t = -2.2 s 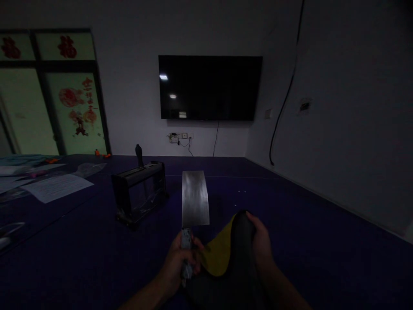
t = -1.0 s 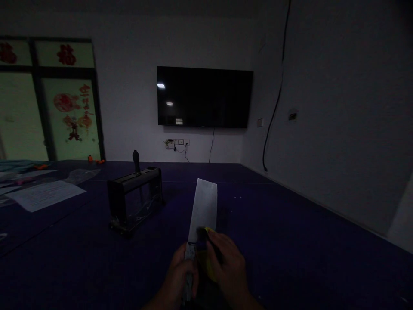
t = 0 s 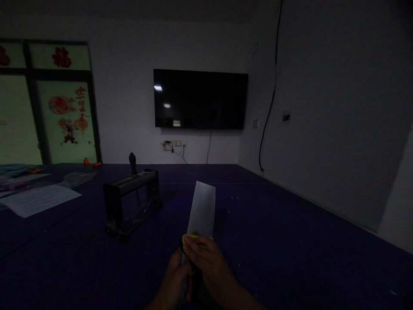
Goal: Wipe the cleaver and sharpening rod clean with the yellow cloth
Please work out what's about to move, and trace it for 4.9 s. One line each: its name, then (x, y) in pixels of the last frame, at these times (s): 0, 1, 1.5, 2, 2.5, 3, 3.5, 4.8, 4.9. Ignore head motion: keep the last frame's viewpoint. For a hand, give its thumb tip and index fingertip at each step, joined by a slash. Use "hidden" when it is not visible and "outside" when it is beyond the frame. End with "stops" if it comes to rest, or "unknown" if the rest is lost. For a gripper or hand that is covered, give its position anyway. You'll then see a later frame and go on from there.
steel cleaver with grey handle: (201, 223) (192, 221) (202, 221) (209, 219) (201, 223) (198, 225) (205, 225) (200, 227) (199, 227)
yellow and grey cloth: (197, 254) (205, 258) (203, 258) (202, 257) (207, 259) (210, 256) (211, 258) stops
left hand: (195, 263)/(196, 247) (189, 256)/(189, 253) (193, 267)/(196, 257) (195, 272)/(200, 257) (193, 269)/(197, 261) (191, 262)/(193, 259) (194, 270)/(198, 260) (192, 263)/(194, 260) (192, 262)/(193, 261)
right hand: (193, 261)/(181, 246) (208, 244)/(197, 232) (207, 246)/(197, 232) (206, 245)/(196, 230) (212, 244)/(200, 227) (219, 239)/(206, 220) (218, 242)/(206, 223) (224, 238)/(211, 216) (223, 237)/(211, 216)

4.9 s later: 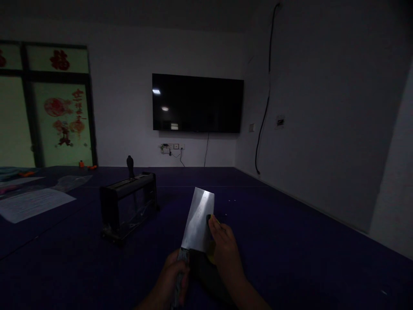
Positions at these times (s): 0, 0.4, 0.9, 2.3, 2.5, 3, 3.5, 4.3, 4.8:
steel cleaver with grey handle: (196, 231) (200, 233) (205, 239) (206, 240) (206, 240) (203, 237) (208, 240) (211, 244) (207, 241)
yellow and grey cloth: (210, 262) (214, 262) (211, 270) (216, 273) (216, 274) (218, 266) (219, 271) (223, 271) (223, 269)
left hand: (188, 266)/(189, 265) (191, 269)/(192, 267) (192, 279)/(195, 272) (192, 277)/(196, 272) (192, 277)/(195, 271) (192, 271)/(193, 266) (193, 278)/(197, 267) (195, 287)/(200, 269) (192, 275)/(195, 268)
right hand: (220, 241)/(207, 219) (224, 237)/(213, 216) (221, 240)/(208, 219) (225, 236)/(212, 214) (225, 236)/(211, 214) (229, 236)/(216, 214) (229, 236)/(217, 213) stops

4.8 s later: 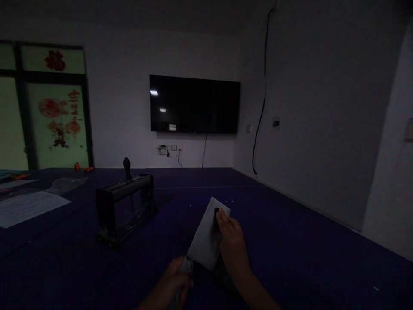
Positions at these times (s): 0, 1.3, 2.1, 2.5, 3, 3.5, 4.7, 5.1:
yellow and grey cloth: (221, 270) (221, 274) (224, 272) (224, 265) (224, 261) (224, 262) (220, 270) (219, 266)
left hand: (190, 277)/(193, 270) (192, 287)/(196, 273) (194, 290)/(196, 272) (191, 282)/(193, 272) (190, 279)/(193, 270) (191, 282)/(195, 266) (189, 279)/(194, 270) (189, 269)/(191, 267)

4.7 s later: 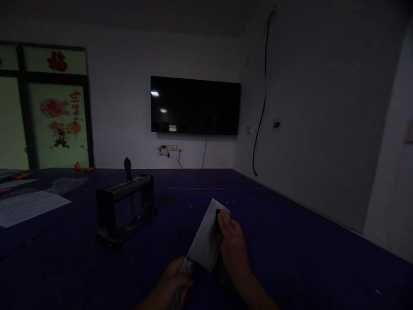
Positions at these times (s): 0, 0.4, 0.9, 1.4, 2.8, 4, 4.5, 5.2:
steel cleaver with grey handle: (205, 244) (202, 241) (201, 240) (205, 242) (203, 233) (211, 249) (205, 246) (195, 230)
yellow and grey cloth: (220, 271) (219, 268) (216, 269) (214, 276) (219, 243) (228, 267) (222, 273) (223, 244)
left hand: (189, 280)/(194, 271) (188, 270)/(190, 268) (188, 274)/(191, 270) (193, 277)/(196, 272) (189, 270)/(193, 268) (192, 286)/(196, 276) (189, 278)/(193, 268) (186, 263)/(187, 266)
right hand: (230, 237)/(217, 214) (228, 235)/(218, 214) (224, 240)/(212, 218) (220, 240)/(206, 219) (196, 255)/(184, 248) (236, 229)/(223, 208) (223, 232)/(212, 216) (199, 251)/(185, 242)

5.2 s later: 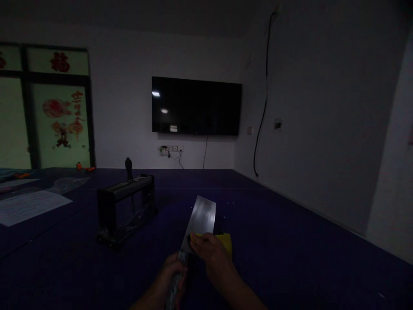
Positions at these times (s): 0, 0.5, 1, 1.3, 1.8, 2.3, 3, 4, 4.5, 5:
steel cleaver with grey handle: (196, 231) (192, 232) (192, 233) (198, 239) (204, 245) (206, 245) (191, 232) (191, 235) (201, 241) (204, 244)
yellow and grey cloth: (224, 245) (222, 245) (218, 259) (215, 268) (223, 269) (226, 263) (228, 247) (214, 262) (222, 260) (227, 261)
left hand: (186, 264)/(187, 266) (184, 260)/(184, 265) (184, 261)/(184, 268) (187, 270)/(189, 268) (189, 278)/(192, 273) (190, 277)/(194, 273) (184, 259)/(184, 264) (182, 258)/(185, 264) (188, 270)/(189, 271) (188, 272)/(192, 273)
right hand: (199, 252)/(185, 243) (195, 256)/(181, 250) unknown

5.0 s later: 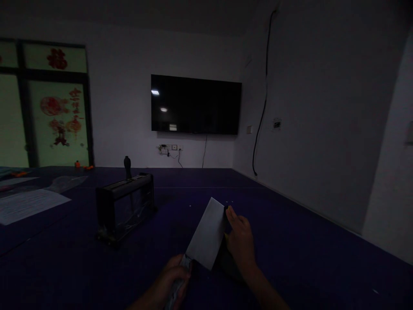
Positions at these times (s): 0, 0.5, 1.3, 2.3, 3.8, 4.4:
steel cleaver with grey handle: (203, 242) (195, 224) (193, 224) (190, 223) (195, 226) (195, 227)
yellow and grey cloth: (225, 258) (217, 254) (213, 261) (217, 246) (218, 246) (218, 271)
left hand: (187, 270)/(190, 271) (186, 249)/(187, 259) (192, 258)/(187, 258) (191, 262)/(191, 263) stops
right hand: (236, 231)/(225, 210) (229, 237)/(218, 215) (216, 244)/(201, 229) (193, 262)/(181, 253) (198, 257)/(184, 252) (205, 246)/(192, 240)

